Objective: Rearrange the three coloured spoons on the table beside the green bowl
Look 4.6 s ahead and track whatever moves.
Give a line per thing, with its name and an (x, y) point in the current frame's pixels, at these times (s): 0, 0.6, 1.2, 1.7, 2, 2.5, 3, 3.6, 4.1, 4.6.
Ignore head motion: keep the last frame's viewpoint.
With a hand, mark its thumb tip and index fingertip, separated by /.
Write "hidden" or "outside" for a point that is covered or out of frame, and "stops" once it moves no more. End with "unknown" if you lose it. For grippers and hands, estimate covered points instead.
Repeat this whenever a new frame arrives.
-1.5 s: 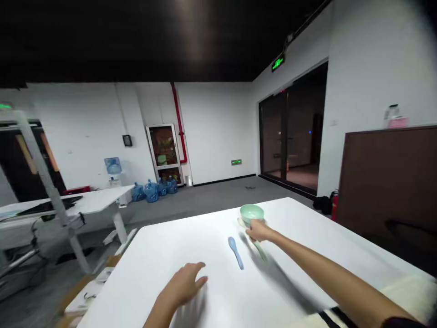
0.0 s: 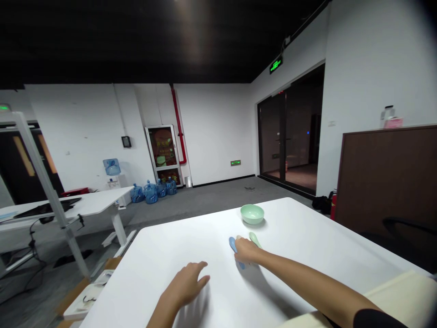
beige spoon: (240, 238) (240, 238) (240, 238) (240, 238) (240, 238) (240, 238) (240, 238) (240, 238) (249, 249) (246, 248)
blue spoon: (235, 249) (243, 232) (271, 236) (272, 236) hidden hidden hidden (276, 240) stops
right hand: (239, 256)/(238, 250) (248, 241)/(253, 244) (277, 243)/(277, 242) (274, 240)/(276, 240) (259, 233)/(262, 226) (259, 244)/(259, 225) (260, 244)/(259, 226) (247, 242)/(252, 244) (247, 256)/(249, 251) unknown

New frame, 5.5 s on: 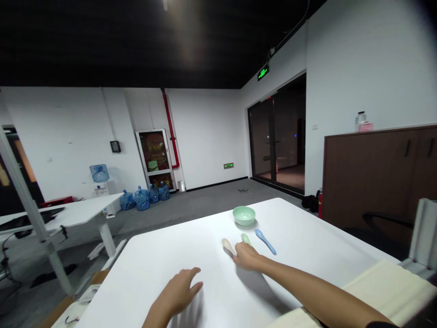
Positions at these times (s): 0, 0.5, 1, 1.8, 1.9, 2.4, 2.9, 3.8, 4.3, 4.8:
beige spoon: (231, 250) (230, 245) (232, 238) (244, 219) (245, 215) (246, 215) (245, 216) (249, 220) (249, 220) hidden
right hand: (235, 258)/(239, 259) (234, 254)/(239, 257) (236, 246)/(241, 250) (246, 225)/(249, 227) (248, 221)/(250, 223) (248, 218)/(249, 218) (245, 217)/(248, 218) (260, 235)/(261, 223) (253, 221)/(256, 222) (246, 218)/(248, 216)

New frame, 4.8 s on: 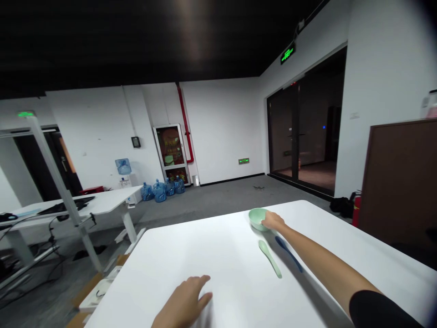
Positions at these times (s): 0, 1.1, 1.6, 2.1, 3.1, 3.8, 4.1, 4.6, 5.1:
beige spoon: hidden (261, 263) (265, 271) (265, 271) (265, 271) (265, 271) (265, 271) (265, 271) (259, 262)
green spoon: (270, 258) (270, 258) (267, 251) (260, 247) (244, 264) stops
right hand: (264, 222)/(267, 220) (265, 265)/(264, 261) (266, 253)/(269, 254) (263, 254)/(267, 256) (246, 246)/(253, 249) (273, 257)/(272, 236) (273, 256)/(272, 241) (261, 266)/(269, 267) (266, 272)/(265, 267)

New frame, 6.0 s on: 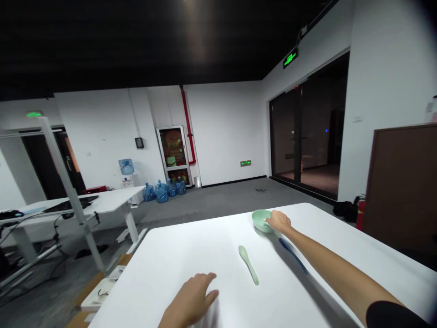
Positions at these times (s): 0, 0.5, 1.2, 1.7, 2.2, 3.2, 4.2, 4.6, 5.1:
beige spoon: (268, 220) (267, 222) (273, 228) (273, 228) (273, 228) (266, 223) (302, 249) (303, 251) (298, 246)
right hand: (266, 219)/(272, 218) (266, 219)/(271, 221) (277, 247)/(278, 234) (280, 249)/(280, 238) (279, 234)/(283, 236) (263, 221)/(269, 222) (306, 258)/(309, 258) (308, 262)/(309, 261) (297, 256)/(298, 253)

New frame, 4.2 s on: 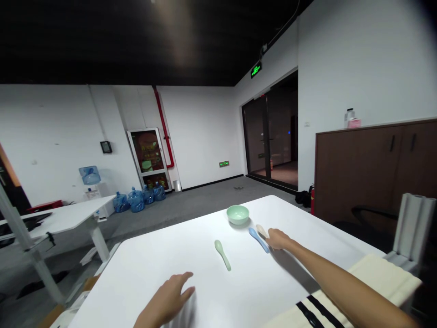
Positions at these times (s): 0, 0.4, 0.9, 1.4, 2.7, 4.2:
blue spoon: (259, 240) (259, 240) (257, 237) (256, 235) (245, 244) (246, 248)
right hand: (268, 241)/(270, 241) (270, 244)/(271, 244) (262, 241)/(263, 238) (262, 242)/(261, 238) (250, 253)/(254, 255) (253, 240)/(253, 225)

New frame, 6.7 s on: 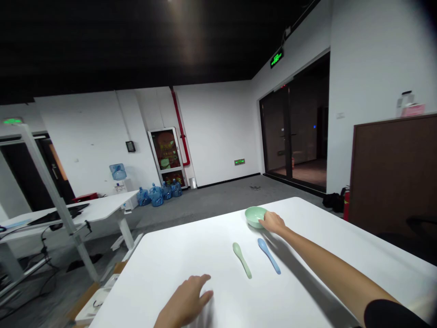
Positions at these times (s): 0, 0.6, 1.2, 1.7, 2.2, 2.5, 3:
right hand: (260, 220)/(265, 222) (273, 231)/(277, 220) (279, 246)/(281, 227) (280, 245)/(281, 232) (275, 227)/(275, 225) (263, 217)/(267, 218) (259, 221)/(262, 218)

